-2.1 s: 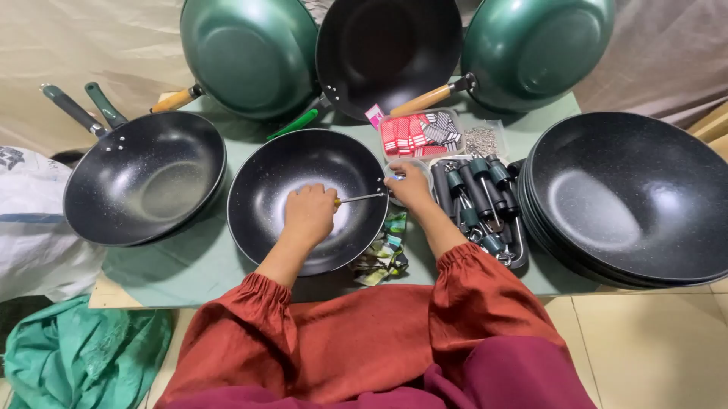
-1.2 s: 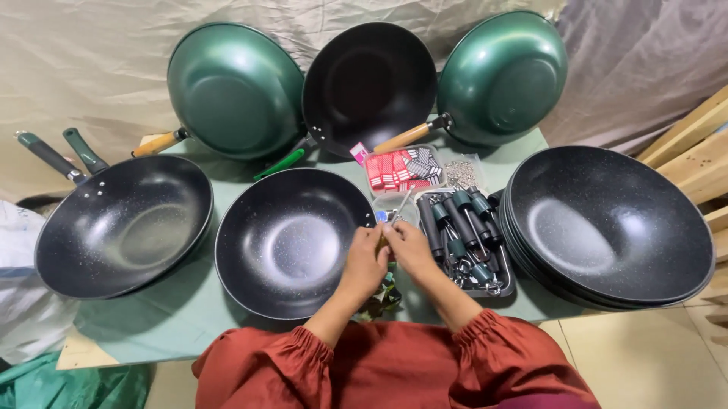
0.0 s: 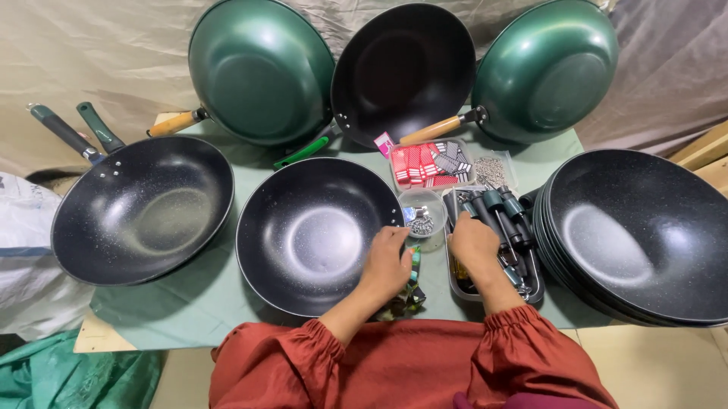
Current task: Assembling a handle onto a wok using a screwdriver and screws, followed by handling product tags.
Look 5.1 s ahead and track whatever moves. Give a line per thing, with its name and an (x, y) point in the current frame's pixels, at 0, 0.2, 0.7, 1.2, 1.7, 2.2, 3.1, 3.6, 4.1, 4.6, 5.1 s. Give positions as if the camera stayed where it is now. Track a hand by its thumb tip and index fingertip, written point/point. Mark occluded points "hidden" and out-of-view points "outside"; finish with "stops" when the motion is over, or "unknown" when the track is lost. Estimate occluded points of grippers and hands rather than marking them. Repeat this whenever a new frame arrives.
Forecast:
black tubular wok handle: (452, 212) (452, 212) (452, 212) (452, 212) (452, 212) (452, 212) (452, 212) (456, 217) (458, 191) (399, 212) (384, 204)
left hand: (409, 251)/(409, 231) (430, 256)/(435, 238) (437, 252)/(440, 245) (407, 261)/(396, 239) (398, 279)/(397, 245) (405, 276)/(399, 241) (458, 261)/(453, 234) (455, 262)/(450, 232) (436, 254)/(440, 229) (412, 217)/(400, 195) (389, 206)/(383, 187)
right hand: (452, 235)/(465, 225) (450, 235)/(462, 224) (432, 214)/(440, 216) (405, 213)/(415, 208) (405, 214)/(411, 216) (416, 227)/(419, 222) (460, 233)/(463, 222) (458, 232)/(463, 210) (450, 213)/(464, 186) (391, 221)/(391, 199) (396, 204)/(391, 186)

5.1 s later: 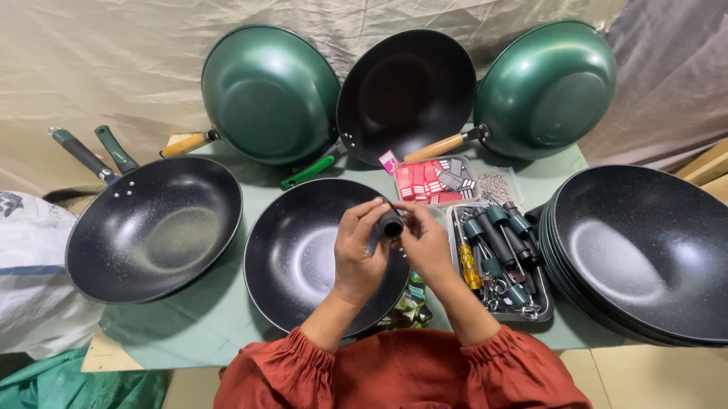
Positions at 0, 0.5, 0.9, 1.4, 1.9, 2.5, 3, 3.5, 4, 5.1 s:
black tubular wok handle: (390, 223) (410, 214) (395, 223) (400, 231) (407, 238) (409, 216) (396, 233) (407, 227) (409, 218) (410, 226)
left hand: (394, 226)/(388, 207) (394, 237)/(411, 222) (403, 235)/(392, 208) (397, 237)/(398, 216) (397, 237)/(404, 220) (401, 241)/(396, 213) (399, 239)/(396, 217) (415, 250)/(405, 225) (402, 239)/(396, 218) (407, 246)/(400, 223)
right hand: (402, 223)/(396, 205) (410, 220)/(405, 201) (391, 237)/(397, 215) (393, 238)/(395, 218) (396, 240)/(398, 217) (417, 216)/(439, 191) (407, 224)/(390, 214) (416, 215)/(406, 200) (397, 234)/(414, 194) (409, 230)/(399, 207)

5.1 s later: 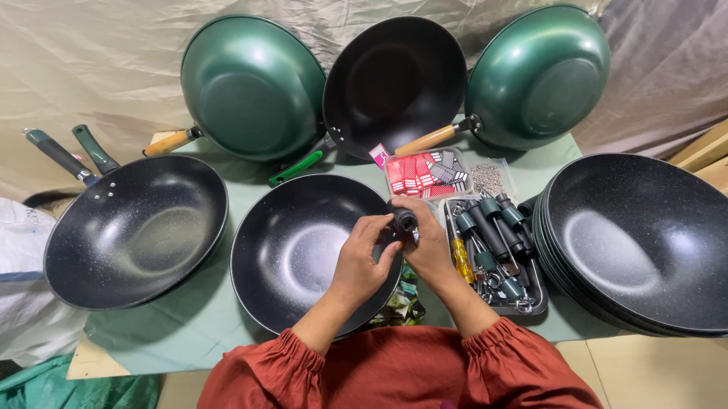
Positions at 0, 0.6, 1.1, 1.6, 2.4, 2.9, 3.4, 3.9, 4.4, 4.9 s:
black tubular wok handle: (402, 222) (404, 210) (448, 214) (464, 232) (457, 224) (457, 222) (457, 221) (453, 238) (446, 242) (453, 241)
left hand: (400, 242)/(392, 218) (395, 241)/(393, 214) (407, 257)/(403, 233) (418, 256)/(417, 225) (429, 249)/(426, 231) (427, 249)/(423, 232) (422, 250)/(418, 234) (422, 253)/(418, 236) (419, 253)/(417, 238) (424, 256)/(421, 238)
right hand: (402, 226)/(391, 202) (394, 220)/(403, 205) (439, 227)/(434, 202) (455, 244)/(451, 228) (456, 237)/(451, 221) (456, 234)/(451, 218) (457, 234)/(448, 215) (451, 252)/(441, 234) (439, 256)/(429, 238) (452, 255)/(443, 236)

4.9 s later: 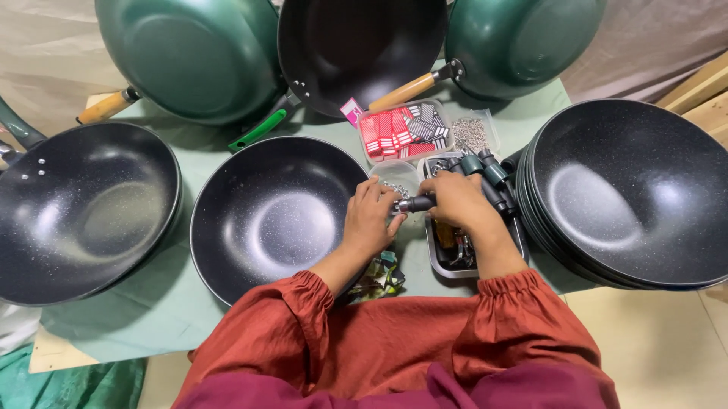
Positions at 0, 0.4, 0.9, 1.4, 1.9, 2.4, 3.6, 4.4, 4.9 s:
right hand: (431, 216)/(422, 196) (427, 214)/(417, 198) (422, 210)/(420, 184) (438, 202)/(433, 183) (448, 198)/(442, 180) (445, 201)/(440, 181) (450, 201)/(446, 181) (444, 200)/(441, 180) (443, 203)/(442, 186)

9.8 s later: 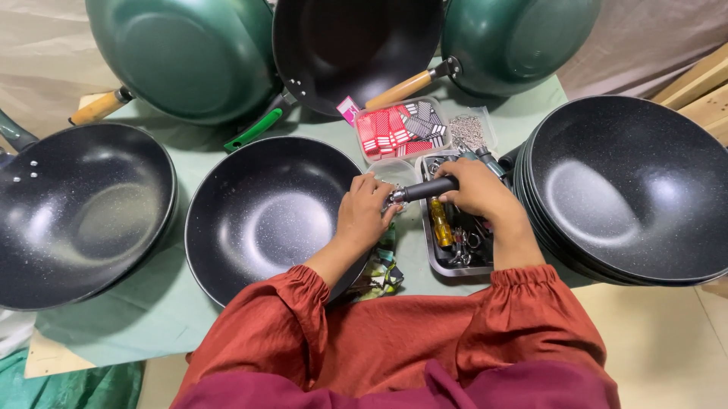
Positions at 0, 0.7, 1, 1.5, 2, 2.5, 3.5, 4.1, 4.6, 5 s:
right hand: (439, 199)/(439, 178) (429, 203)/(428, 183) (441, 199)/(439, 178) (431, 202)/(431, 182) (441, 199)/(440, 178) (430, 202)/(428, 182) (439, 197)/(436, 180) (426, 198)/(424, 179) (474, 177)/(474, 171) (468, 219)/(465, 208)

